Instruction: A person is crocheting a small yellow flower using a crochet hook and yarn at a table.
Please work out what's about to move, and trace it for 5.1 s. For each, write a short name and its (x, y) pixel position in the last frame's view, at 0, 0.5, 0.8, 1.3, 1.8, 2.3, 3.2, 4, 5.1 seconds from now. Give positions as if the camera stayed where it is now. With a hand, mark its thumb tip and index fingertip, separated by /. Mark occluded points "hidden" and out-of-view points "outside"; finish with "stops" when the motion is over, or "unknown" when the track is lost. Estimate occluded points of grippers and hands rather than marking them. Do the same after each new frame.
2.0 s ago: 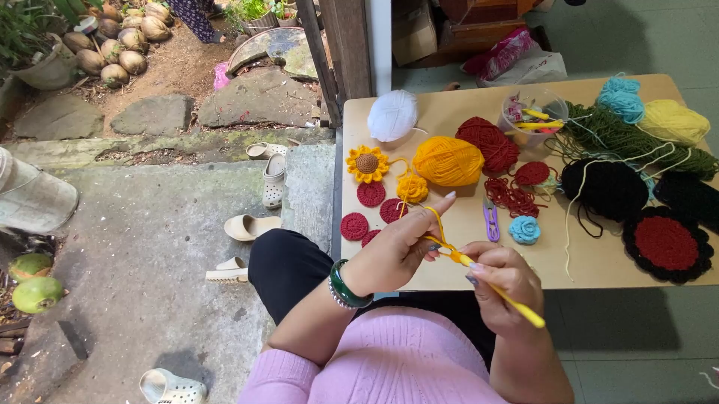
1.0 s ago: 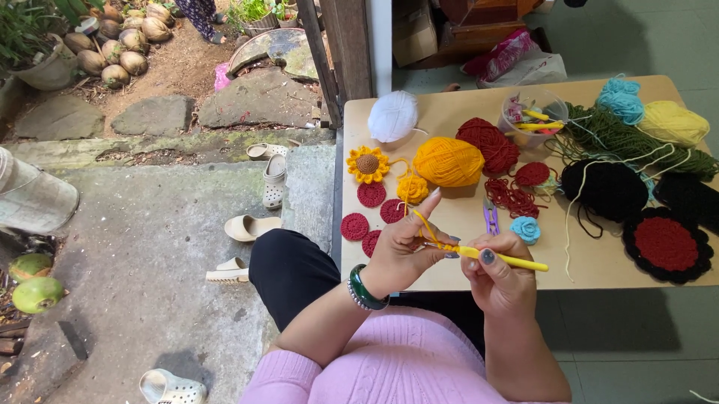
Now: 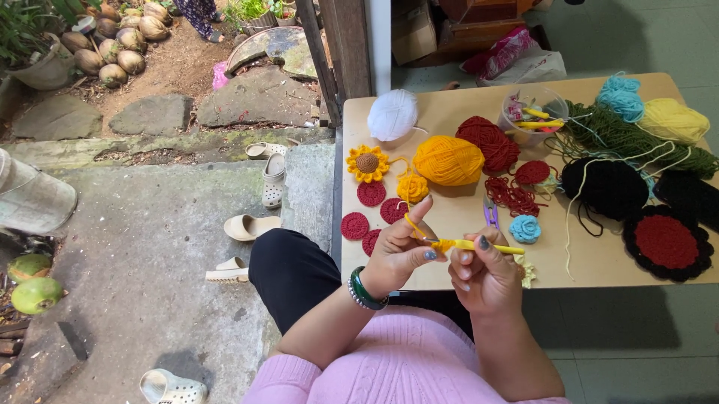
yellow crochet hook: (477, 246) (476, 245) (483, 248) (490, 256) (494, 252) (501, 268) (497, 281) (483, 246) (475, 241)
small golden-yellow crochet work in progress: (444, 245) (443, 239) (450, 241) (454, 242) (463, 260) (455, 250) (452, 259) (455, 243) (441, 236)
left hand: (435, 254)/(428, 202) (439, 255)/(431, 198) (434, 247)/(433, 200) (436, 248)/(427, 196) (439, 251)/(453, 211) (442, 254)/(450, 203) (425, 246)/(451, 231) (443, 251)/(442, 208) (442, 245)/(413, 182)
right hand: (480, 238)/(472, 237) (476, 241)/(471, 235) (485, 241)/(484, 237) (482, 251)/(488, 249) (496, 253)/(496, 246) (483, 263)/(485, 257) (482, 278)/(489, 274) (487, 240)/(480, 239) (474, 237)/(471, 232)

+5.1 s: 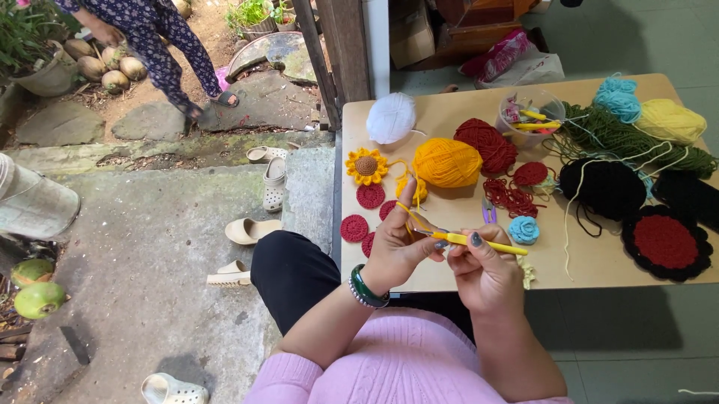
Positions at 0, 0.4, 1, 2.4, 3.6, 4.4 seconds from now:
yellow crochet hook: (474, 241) (469, 238) (482, 252) (498, 261) (495, 267) (485, 233)
small golden-yellow crochet work in progress: (440, 237) (442, 235) (443, 238) (451, 263) (452, 254) (452, 230)
left hand: (441, 245)/(412, 182) (437, 244)/(411, 192) (442, 247)/(438, 213) (435, 258)/(449, 255) (431, 246)/(454, 225) (437, 245)/(423, 182)
right hand: (473, 237)/(471, 233) (471, 233)/(466, 232) (476, 245)/(479, 244) (488, 263)/(483, 258) (482, 264)/(481, 259) (484, 227)/(484, 224)

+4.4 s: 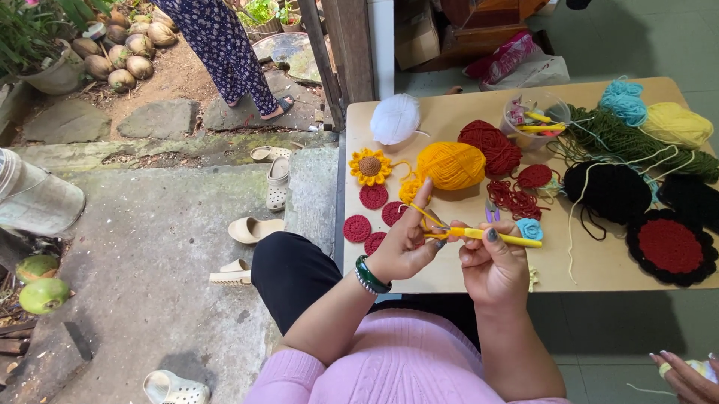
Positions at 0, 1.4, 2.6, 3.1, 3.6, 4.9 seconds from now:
yellow crochet hook: (488, 236) (480, 231) (475, 233) (469, 244) (463, 245) (468, 251)
small golden-yellow crochet work in progress: (455, 232) (445, 232) (440, 234) (432, 238) (426, 244) (417, 234)
left hand: (439, 247)/(426, 184) (444, 244)/(421, 187) (445, 249)/(422, 179) (438, 247)/(410, 181) (440, 257)/(414, 178) (440, 240)/(390, 197)
right hand: (487, 230)/(487, 226) (482, 229)/(481, 223) (474, 229)/(475, 224) (480, 242)/(462, 231) (473, 241)/(458, 238) (478, 250)/(468, 245)

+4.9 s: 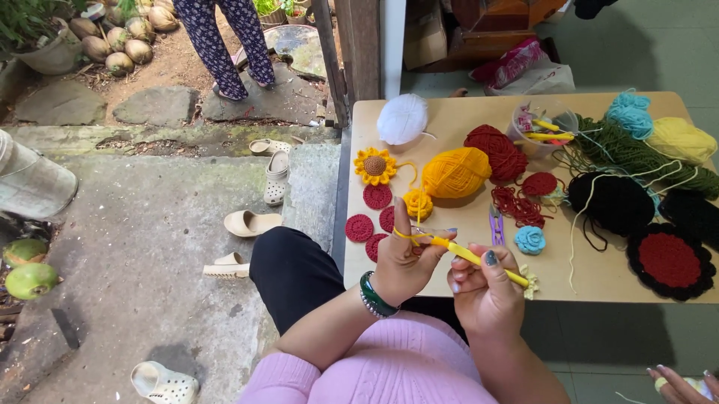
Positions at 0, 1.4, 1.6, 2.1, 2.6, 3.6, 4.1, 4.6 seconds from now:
yellow crochet hook: (474, 258) (505, 286) (508, 289) (504, 292) (505, 301) stops
small golden-yellow crochet work in progress: (425, 239) (434, 277) (433, 281) (430, 275) (429, 276) (429, 273) (429, 277) (429, 282)
left hand: (447, 246)/(400, 200) (443, 297)/(437, 204) (439, 301)/(442, 210) (437, 287)/(446, 273) (429, 293)/(438, 276) (436, 288)/(428, 265) (437, 291)/(424, 267) (437, 301)/(426, 275)
right hand: (485, 257)/(475, 252) (516, 301)/(502, 291) (519, 304)/(503, 293) (516, 307)/(499, 295) (517, 321)/(496, 305) (504, 316)/(491, 301) stops

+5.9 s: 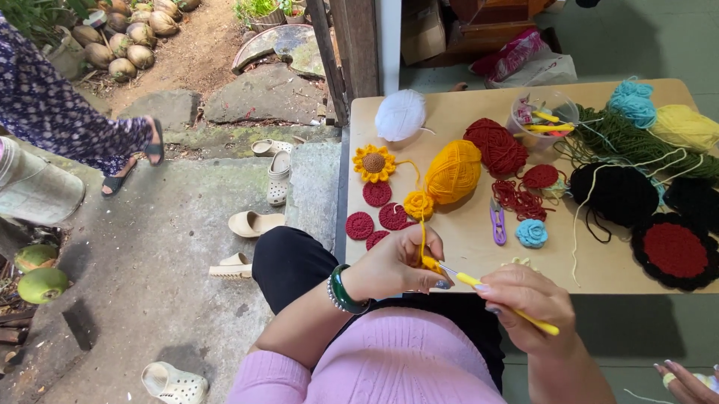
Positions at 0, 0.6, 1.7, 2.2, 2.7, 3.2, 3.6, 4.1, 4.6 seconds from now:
yellow crochet hook: (494, 295) (500, 289) (480, 272) (477, 270) (488, 272) (496, 278) (498, 282) (498, 284) (505, 293)
small golden-yellow crochet work in progress: (431, 265) (439, 261) (448, 252) (441, 245) (445, 256) (444, 264) (440, 265) (435, 266) (440, 270)
left hand: (444, 282)/(438, 259) (438, 269)/(443, 242) (451, 264)/(429, 203) (445, 258)/(415, 200) (444, 268)/(425, 202) (445, 275)/(435, 208) (440, 276)/(433, 210) (435, 278)/(434, 213) (435, 281)/(433, 210)
right hand: (498, 312)/(482, 294) (499, 303)/(493, 289) (487, 284)/(484, 265) (481, 285)/(482, 264) (491, 289)/(490, 271) (497, 289)/(495, 282) (495, 297)/(496, 287) (499, 301)/(502, 293) (511, 310)/(504, 301)

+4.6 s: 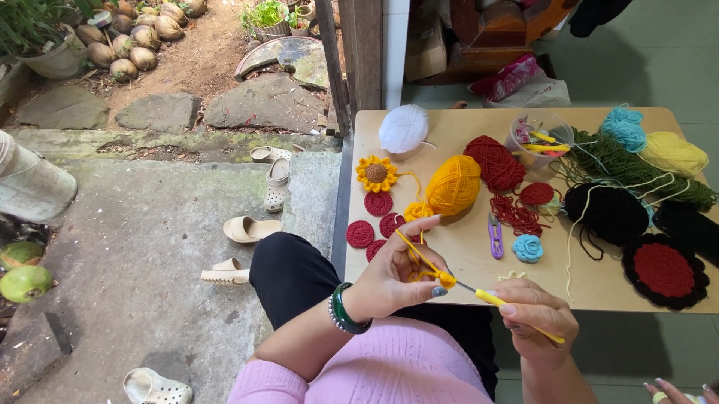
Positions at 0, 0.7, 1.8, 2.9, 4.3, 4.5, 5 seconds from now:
yellow crochet hook: (503, 305) (497, 310) (508, 308) (500, 281) (504, 288) (487, 279) (477, 278)
left hand: (438, 291)/(437, 222) (438, 289)/(436, 234) (431, 284)/(435, 251) (439, 285)/(449, 262) (442, 289)/(442, 260) (445, 282)/(437, 242) (439, 282)/(437, 230)
right hand: (510, 322)/(503, 313) (502, 327)/(494, 317) (475, 308)/(465, 299) (481, 280)/(468, 279) (483, 284)/(465, 284) (476, 271)/(460, 269) (469, 269)/(451, 269)

